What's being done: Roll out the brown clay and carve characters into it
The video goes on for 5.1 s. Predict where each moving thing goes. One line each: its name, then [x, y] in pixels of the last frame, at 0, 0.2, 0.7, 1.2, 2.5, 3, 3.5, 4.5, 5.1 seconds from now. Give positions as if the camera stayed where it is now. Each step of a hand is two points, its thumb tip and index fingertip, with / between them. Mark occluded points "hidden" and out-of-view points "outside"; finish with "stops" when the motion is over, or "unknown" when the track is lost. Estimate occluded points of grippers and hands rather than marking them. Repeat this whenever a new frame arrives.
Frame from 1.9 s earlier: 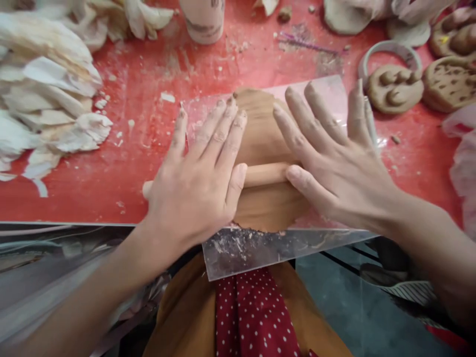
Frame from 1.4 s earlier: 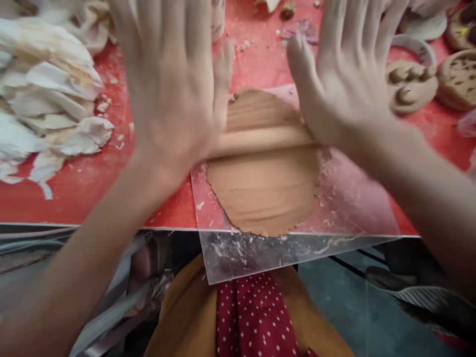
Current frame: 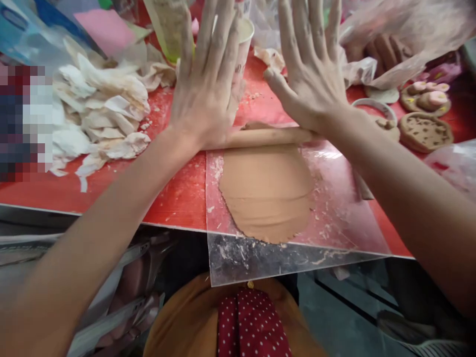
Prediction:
wooden rolling pin: [249, 138] [258, 164] [259, 174] [261, 179] [261, 187] [264, 195] [258, 158] [271, 203] [204, 138]
clay carving knife: [361, 182] [361, 182] [361, 182] [361, 182] [361, 182] [361, 182] [361, 182] [361, 182] [423, 158]
left hand: [252, 77]/[239, 22] [248, 170]/[246, 124] [247, 169]/[257, 132] [243, 172]/[260, 134] [249, 203]/[254, 164] [252, 226]/[259, 179] [249, 137]/[243, 102] [228, 222]/[227, 192] [202, 173]/[202, 138]
right hand: [267, 70]/[286, 6] [283, 148]/[282, 104] [279, 140]/[278, 101] [281, 149]/[279, 110] [286, 174]/[286, 129] [290, 189]/[291, 141] [281, 120]/[287, 88] [403, 174]/[422, 126] [416, 161]/[388, 141]

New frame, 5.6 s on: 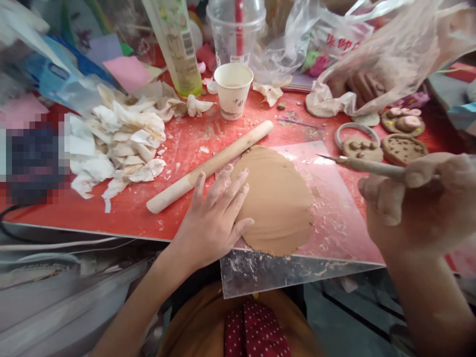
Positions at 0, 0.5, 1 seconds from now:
clay carving knife: [379, 170] [319, 157] [291, 169]
left hand: [249, 221]/[249, 188] [211, 183]/[219, 147] [203, 181]/[203, 165]
right hand: [433, 156]/[414, 188] [277, 155]/[278, 165] [281, 157]/[262, 156]

